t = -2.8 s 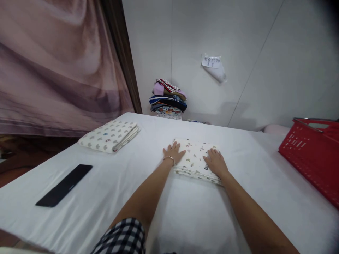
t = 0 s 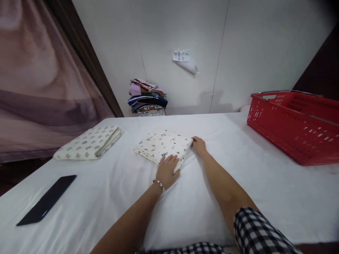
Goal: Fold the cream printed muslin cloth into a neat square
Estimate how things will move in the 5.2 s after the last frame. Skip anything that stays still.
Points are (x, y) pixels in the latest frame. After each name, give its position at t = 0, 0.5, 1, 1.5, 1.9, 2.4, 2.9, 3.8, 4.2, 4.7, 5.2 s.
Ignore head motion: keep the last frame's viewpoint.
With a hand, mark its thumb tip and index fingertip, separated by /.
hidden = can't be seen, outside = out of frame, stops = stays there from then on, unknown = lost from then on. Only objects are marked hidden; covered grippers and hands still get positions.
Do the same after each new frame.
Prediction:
left hand: (179, 170)/(180, 160) (179, 170)/(180, 160) (180, 172)/(180, 160) (178, 173)/(177, 162) (140, 155)/(142, 153) (144, 158)/(146, 158) (144, 157)/(146, 156) (142, 155)/(144, 158) (137, 153)/(140, 156) (136, 154)/(140, 156) (134, 151)/(136, 146)
right hand: (194, 142)/(190, 139) (195, 143)/(193, 137) (194, 146)/(189, 139) (180, 156)/(179, 152) (175, 159)/(172, 156) (169, 172)/(163, 166) (170, 172)/(164, 165) stops

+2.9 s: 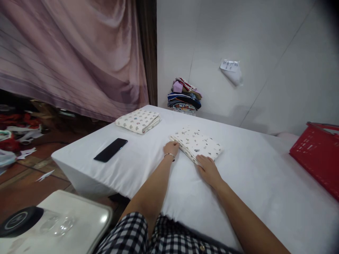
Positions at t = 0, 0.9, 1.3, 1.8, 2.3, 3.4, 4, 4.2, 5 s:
left hand: (178, 144)/(179, 145) (176, 143)/(177, 146) (173, 139)/(173, 143) (172, 140)/(174, 143) (170, 137)/(172, 133) (179, 144)/(185, 144) (183, 142)/(183, 145) (181, 141)/(181, 143) (175, 136)/(173, 133)
right hand: (200, 166)/(195, 158) (200, 166)/(195, 158) (200, 166)/(195, 158) (201, 167)/(195, 158) (201, 167)/(195, 159) (200, 167)/(194, 159) (195, 158)/(193, 152) (191, 163)/(191, 152) (215, 148)/(220, 147)

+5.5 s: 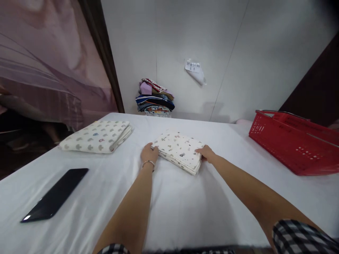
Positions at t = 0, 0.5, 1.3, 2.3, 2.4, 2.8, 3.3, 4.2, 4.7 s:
cream muslin cloth with small scattered print: (179, 150) (180, 150) hidden (211, 157) stops
left hand: (156, 147)/(152, 143) (155, 145)/(152, 143) (165, 150)/(164, 154) (193, 174)/(188, 169) (193, 172)/(189, 168) (190, 173)/(186, 173) (189, 175)/(189, 172) (186, 179)/(186, 174) (191, 172)/(184, 171)

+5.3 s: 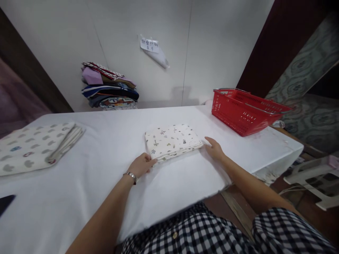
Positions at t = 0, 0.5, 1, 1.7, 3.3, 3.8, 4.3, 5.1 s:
left hand: (156, 159)/(150, 160) (164, 158)/(164, 154) stops
right hand: (204, 145)/(203, 139) (198, 142)/(201, 144) unknown

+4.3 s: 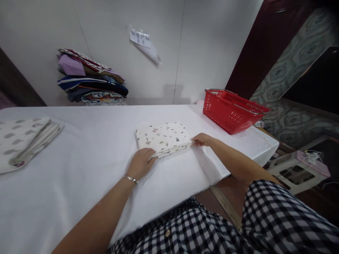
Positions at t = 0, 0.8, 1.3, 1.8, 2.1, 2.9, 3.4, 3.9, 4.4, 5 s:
left hand: (156, 157)/(157, 153) (155, 157)/(156, 153) (154, 157)/(154, 154) (155, 157)/(156, 157) (155, 146)/(155, 150) (177, 129)/(173, 125) (186, 128)/(182, 123) (161, 127)/(157, 124) (151, 135)/(147, 131) (150, 154)/(146, 162)

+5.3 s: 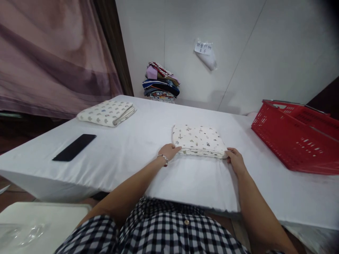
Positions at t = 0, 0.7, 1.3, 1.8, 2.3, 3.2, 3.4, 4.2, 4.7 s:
left hand: (180, 148)/(175, 153) (178, 153)/(177, 142) (177, 150)/(178, 144) (178, 147)/(179, 143) (175, 149)/(177, 145) (188, 149)/(188, 148) (189, 146)/(187, 149) (186, 151)/(186, 151) (179, 150)/(180, 149)

